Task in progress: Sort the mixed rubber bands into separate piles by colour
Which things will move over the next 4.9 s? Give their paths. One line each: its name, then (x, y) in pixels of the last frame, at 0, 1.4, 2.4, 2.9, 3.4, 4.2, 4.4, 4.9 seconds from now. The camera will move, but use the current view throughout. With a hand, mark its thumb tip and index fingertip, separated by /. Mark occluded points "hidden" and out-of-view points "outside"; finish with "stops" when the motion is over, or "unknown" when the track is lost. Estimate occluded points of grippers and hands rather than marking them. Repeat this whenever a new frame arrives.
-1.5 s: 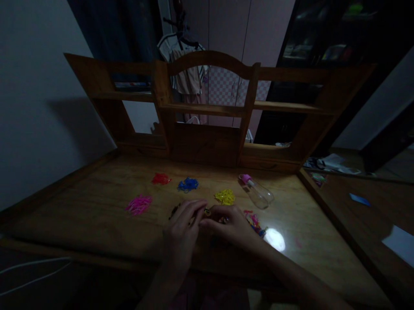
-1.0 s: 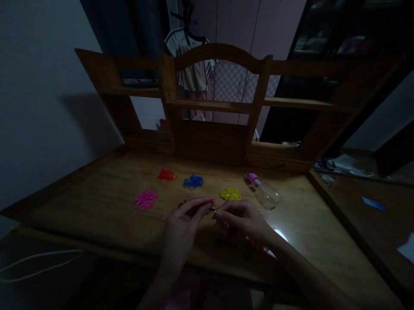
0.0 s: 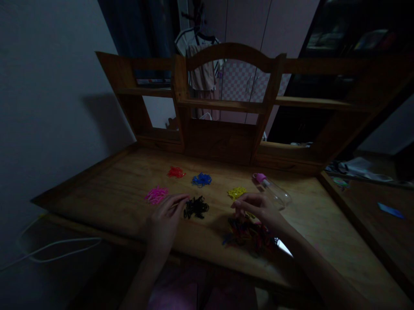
blue rubber band: (226, 239) (226, 239) (231, 244) (200, 183) hidden hidden hidden hidden
left hand: (186, 202)/(188, 198) (216, 226)/(225, 220) (226, 240)/(225, 244) (200, 185)/(199, 187) (237, 215)/(241, 215) (255, 233)/(254, 236) (254, 223)/(254, 228) (243, 204)/(240, 206)
right hand: (237, 203)/(235, 210) (252, 184)/(248, 181) (268, 179)/(262, 178) (267, 179)/(259, 180) (267, 179)/(261, 180) (266, 178)/(260, 181) (267, 178)/(259, 180) (249, 214)/(244, 213)

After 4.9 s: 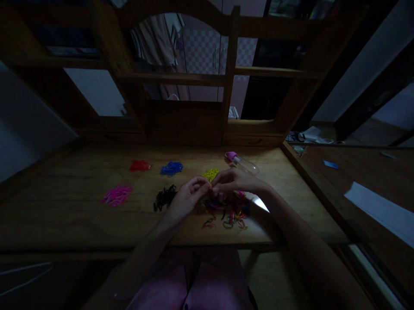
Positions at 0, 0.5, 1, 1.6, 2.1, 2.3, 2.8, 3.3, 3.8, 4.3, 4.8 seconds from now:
red rubber band: (211, 188) (213, 188) (211, 186) (209, 174) (215, 167) (218, 166) (218, 168) (219, 167) (177, 154) (138, 159) hidden
left hand: (212, 184)/(211, 187) (212, 184)/(211, 183) (208, 183)/(208, 182) (209, 170)/(207, 169) (215, 164)/(215, 163) (218, 164)/(218, 163) (215, 170)/(216, 169) (219, 168)/(221, 166) (176, 154)/(177, 152) (138, 160)/(139, 158) (167, 191)/(173, 189)
right hand: (218, 192)/(214, 192) (216, 197)/(216, 198) (214, 189)/(216, 192) (219, 179)/(221, 182) (221, 169)/(220, 173) (221, 167)/(219, 170) (222, 166)/(220, 169) (221, 168)/(219, 172) (219, 168)/(217, 172) (217, 173)/(216, 177) (182, 185)/(180, 185)

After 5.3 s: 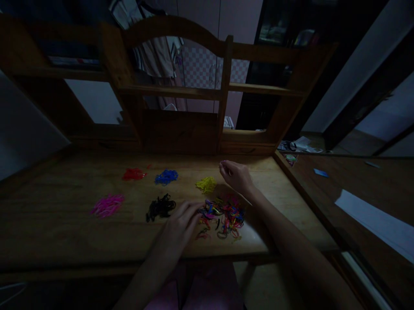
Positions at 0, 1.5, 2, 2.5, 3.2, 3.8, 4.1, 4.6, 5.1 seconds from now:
pink rubber band: hidden hidden hidden hidden hidden hidden hidden (230, 195) (210, 185)
right hand: (222, 167)/(224, 172) (228, 162)/(228, 168) (227, 162)/(228, 169) (228, 162)/(228, 168) (229, 161)/(230, 168) (229, 160)/(230, 167) (229, 160)/(231, 168) (229, 160)/(230, 168) (214, 190)/(212, 190)

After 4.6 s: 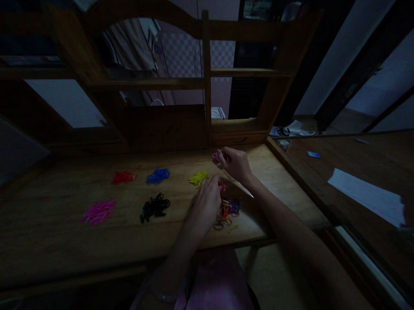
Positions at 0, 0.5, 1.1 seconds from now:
pink rubber band: (223, 187) (200, 180) (194, 186)
left hand: (219, 188)/(224, 189) (200, 182)/(201, 181) (192, 191)/(194, 186)
right hand: (218, 152)/(221, 160) (205, 184)/(203, 184) (200, 186)/(196, 187)

